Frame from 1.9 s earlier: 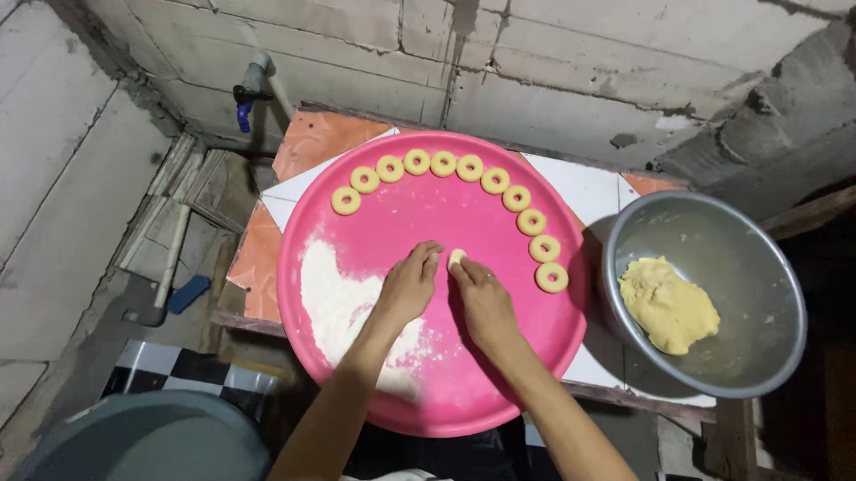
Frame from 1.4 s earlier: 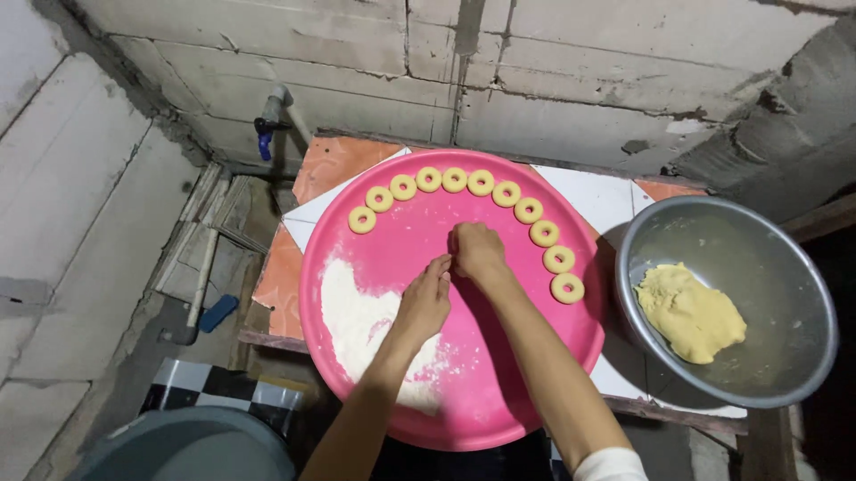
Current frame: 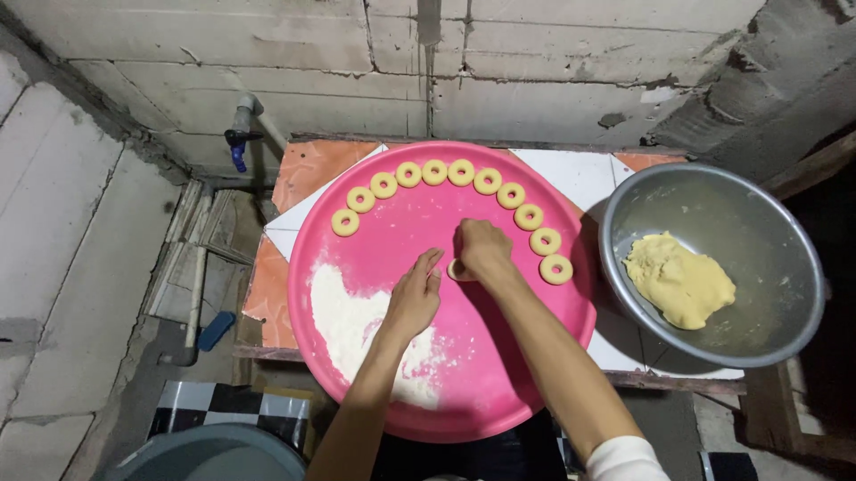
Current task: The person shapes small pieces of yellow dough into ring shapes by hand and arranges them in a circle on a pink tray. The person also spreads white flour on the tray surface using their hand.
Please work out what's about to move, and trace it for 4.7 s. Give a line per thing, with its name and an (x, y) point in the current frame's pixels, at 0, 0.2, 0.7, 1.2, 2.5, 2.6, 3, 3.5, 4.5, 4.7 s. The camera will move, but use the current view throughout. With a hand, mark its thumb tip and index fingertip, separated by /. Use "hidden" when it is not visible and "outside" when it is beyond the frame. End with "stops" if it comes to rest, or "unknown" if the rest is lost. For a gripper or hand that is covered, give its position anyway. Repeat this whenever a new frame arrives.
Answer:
small piece of yellow dough: (457, 270) (449, 264) (455, 267) (463, 266) (453, 262) (458, 264) (451, 258) (464, 265) (453, 253) (453, 253)
left hand: (436, 273)/(441, 249) (434, 273)/(438, 250) (438, 276)/(443, 250) (437, 274)/(445, 255) (443, 279)/(445, 254) (443, 280)/(445, 253) (438, 279)/(445, 256) (433, 284)/(439, 261) (430, 289)/(439, 261) (432, 291)/(439, 260)
right hand: (459, 271)/(459, 255) (453, 266)/(451, 265) (466, 256)/(457, 238) (470, 287)/(460, 278) (459, 266)/(453, 262) (463, 283)/(459, 269) (454, 258)/(458, 238) (469, 285)/(462, 275) (457, 254)/(456, 243) (454, 253)/(453, 248)

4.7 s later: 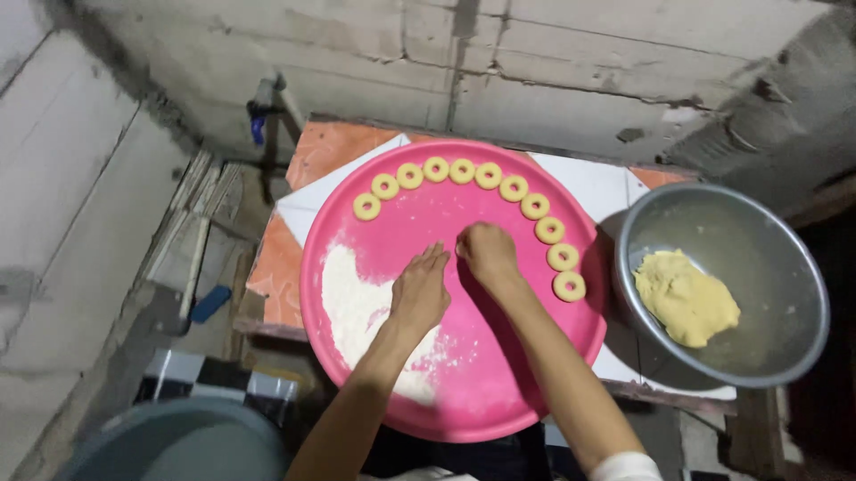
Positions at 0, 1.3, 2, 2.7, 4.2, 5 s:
small piece of yellow dough: (461, 250) hidden (478, 278) (474, 270) (477, 263) (478, 263)
right hand: (463, 250)/(462, 245) (474, 272)/(473, 266) (488, 292)/(483, 294) (477, 275)/(471, 273) (479, 268)/(481, 242) (477, 263)/(481, 220)

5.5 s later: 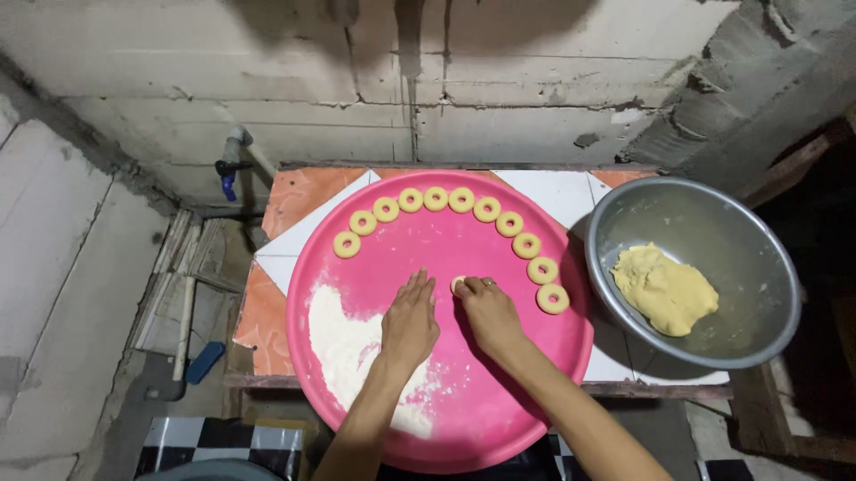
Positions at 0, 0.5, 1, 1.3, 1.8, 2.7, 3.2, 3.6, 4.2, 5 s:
small piece of yellow dough: (457, 285) (453, 280) (451, 275) (448, 273) (450, 280) (440, 269) (444, 278) (451, 287) (443, 285) (444, 278)
right hand: (469, 304)/(457, 290) (462, 285)/(458, 282) (450, 270)/(448, 262) (448, 285)/(448, 271) (451, 281)/(448, 269) (442, 272)/(440, 272) (450, 282)/(448, 254) (452, 302)/(448, 295) (450, 293)/(444, 292) (445, 297)/(446, 283)

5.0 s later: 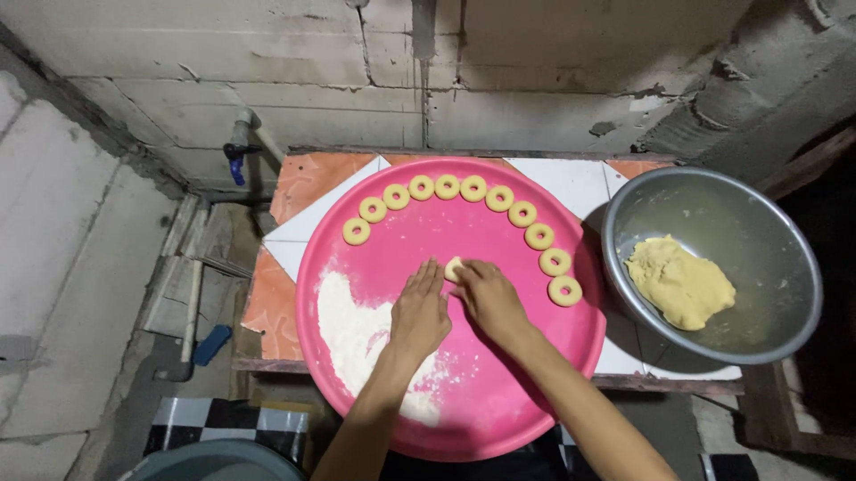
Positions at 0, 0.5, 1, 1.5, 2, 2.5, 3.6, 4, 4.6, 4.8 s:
small piece of yellow dough: (453, 269) (463, 277) (472, 286) (467, 281) (461, 266) (470, 268) (486, 286) (490, 280) stops
left hand: (444, 298)/(441, 269) (447, 300)/(438, 267) (450, 300)/(442, 269) (451, 299)/(442, 270) (457, 296)/(440, 268) (448, 292)/(464, 279) (488, 290)/(480, 267) (486, 296)/(486, 282) (481, 275)/(480, 267) (483, 291)/(480, 279)
right hand: (454, 288)/(455, 274) (448, 259)/(443, 254) (479, 282)/(483, 260) (482, 302)/(471, 286) (469, 275)/(470, 273) (578, 333)/(607, 320) (575, 331)/(588, 312) (575, 336)/(589, 321) (577, 330)/(587, 317) (576, 331)/(590, 314)

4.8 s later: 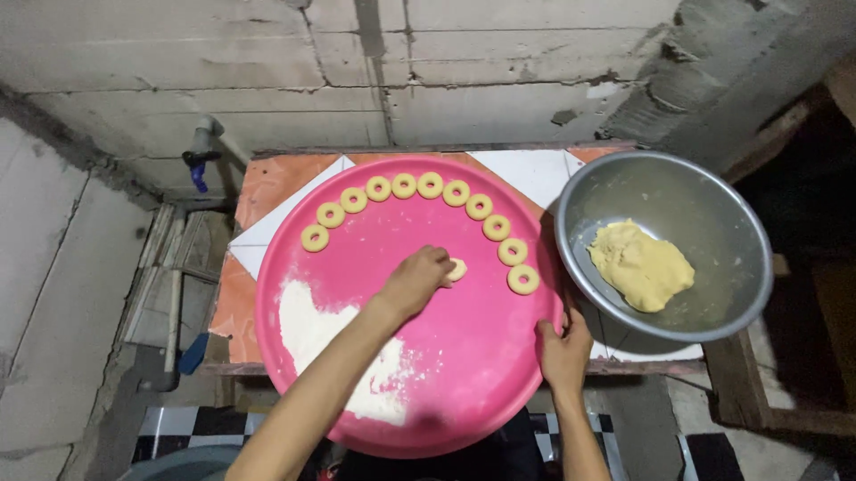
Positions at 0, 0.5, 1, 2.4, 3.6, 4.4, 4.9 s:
small piece of yellow dough: (456, 270) (466, 269) (445, 286) (446, 281) (453, 269) (445, 278) hidden
left hand: (451, 287)/(448, 275) (461, 268)/(459, 259) (428, 292)/(431, 288) (414, 305)/(427, 289) (463, 289)/(451, 265) (420, 285)/(435, 277) (430, 258)/(431, 255)

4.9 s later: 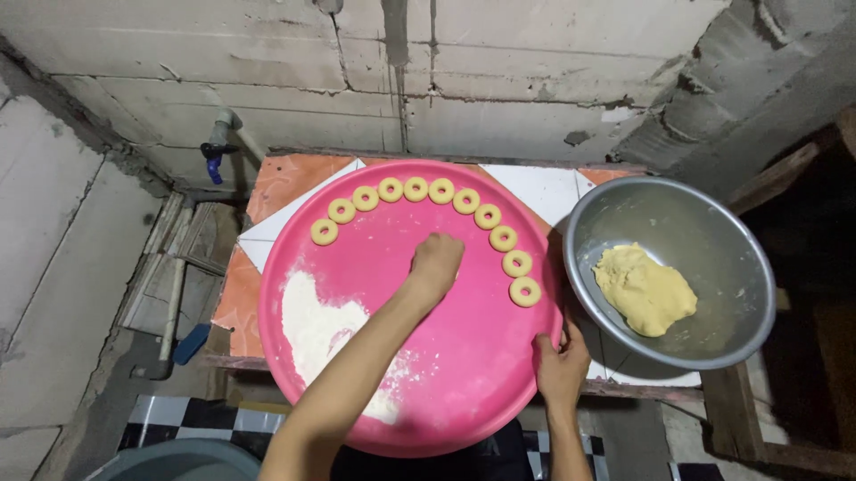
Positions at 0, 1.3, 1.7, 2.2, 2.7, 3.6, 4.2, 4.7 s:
small piece of yellow dough: hidden (448, 273) (443, 278) (458, 269) (455, 273) (453, 278) (458, 273) (435, 287)
left hand: (436, 266)/(437, 262) (436, 270)/(438, 256) (419, 293)/(433, 278) (448, 273)/(453, 265) (446, 266)/(450, 239) (448, 276)/(445, 269) (438, 269)/(445, 260) (419, 284)/(418, 284)

